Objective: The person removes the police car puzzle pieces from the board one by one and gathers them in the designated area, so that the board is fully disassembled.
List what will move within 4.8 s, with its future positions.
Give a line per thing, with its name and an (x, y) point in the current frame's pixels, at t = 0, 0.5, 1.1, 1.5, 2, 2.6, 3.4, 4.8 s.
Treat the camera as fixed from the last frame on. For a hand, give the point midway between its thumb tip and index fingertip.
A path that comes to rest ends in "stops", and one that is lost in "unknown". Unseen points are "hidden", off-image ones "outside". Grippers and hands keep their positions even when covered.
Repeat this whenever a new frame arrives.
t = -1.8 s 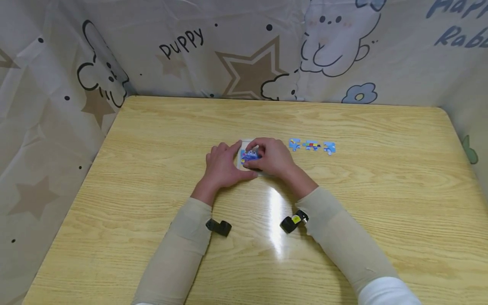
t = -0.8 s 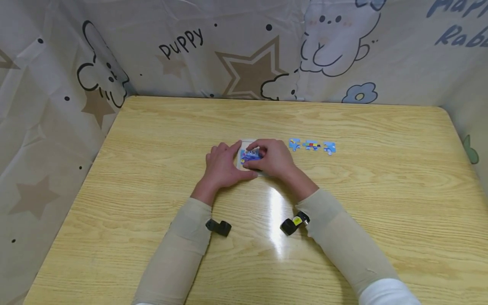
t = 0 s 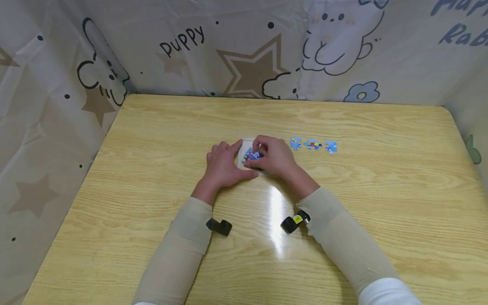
blue puzzle piece with car hood: (250, 153) (250, 156) (251, 155) (267, 158) (285, 159) (294, 158) (300, 158) (300, 158)
right hand: (249, 158) (248, 158) (251, 157) (265, 160) (284, 160) (293, 159) (290, 157) (256, 157)

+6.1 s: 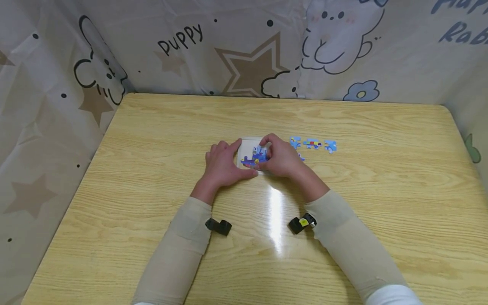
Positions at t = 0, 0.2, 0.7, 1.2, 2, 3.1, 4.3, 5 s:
blue puzzle piece with cartoon eye: (259, 152) (259, 153) (258, 155) (257, 156) (272, 150) (311, 153) (315, 160) (315, 160)
right hand: (257, 155) (257, 156) (254, 158) (255, 158) (272, 155) (309, 159) (313, 163) (286, 156)

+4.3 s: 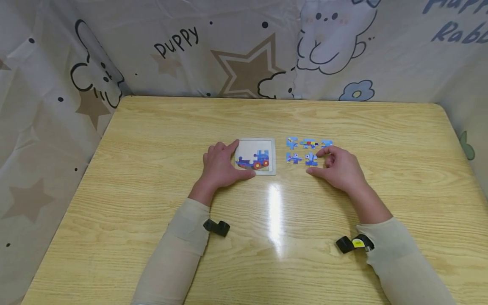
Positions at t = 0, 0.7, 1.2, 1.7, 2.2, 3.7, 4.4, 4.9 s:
right hand: (310, 163) (283, 157) (262, 158) stops

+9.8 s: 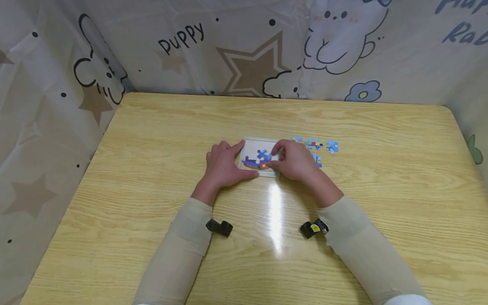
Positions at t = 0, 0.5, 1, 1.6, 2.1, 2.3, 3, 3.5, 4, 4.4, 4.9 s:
blue puzzle piece with car rear: (265, 156) (264, 156) (277, 158) (317, 158) (333, 160) stops
right hand: (269, 159) (265, 160) (279, 161) (319, 160) (334, 162) (334, 163) (309, 158) (266, 158) (251, 158) stops

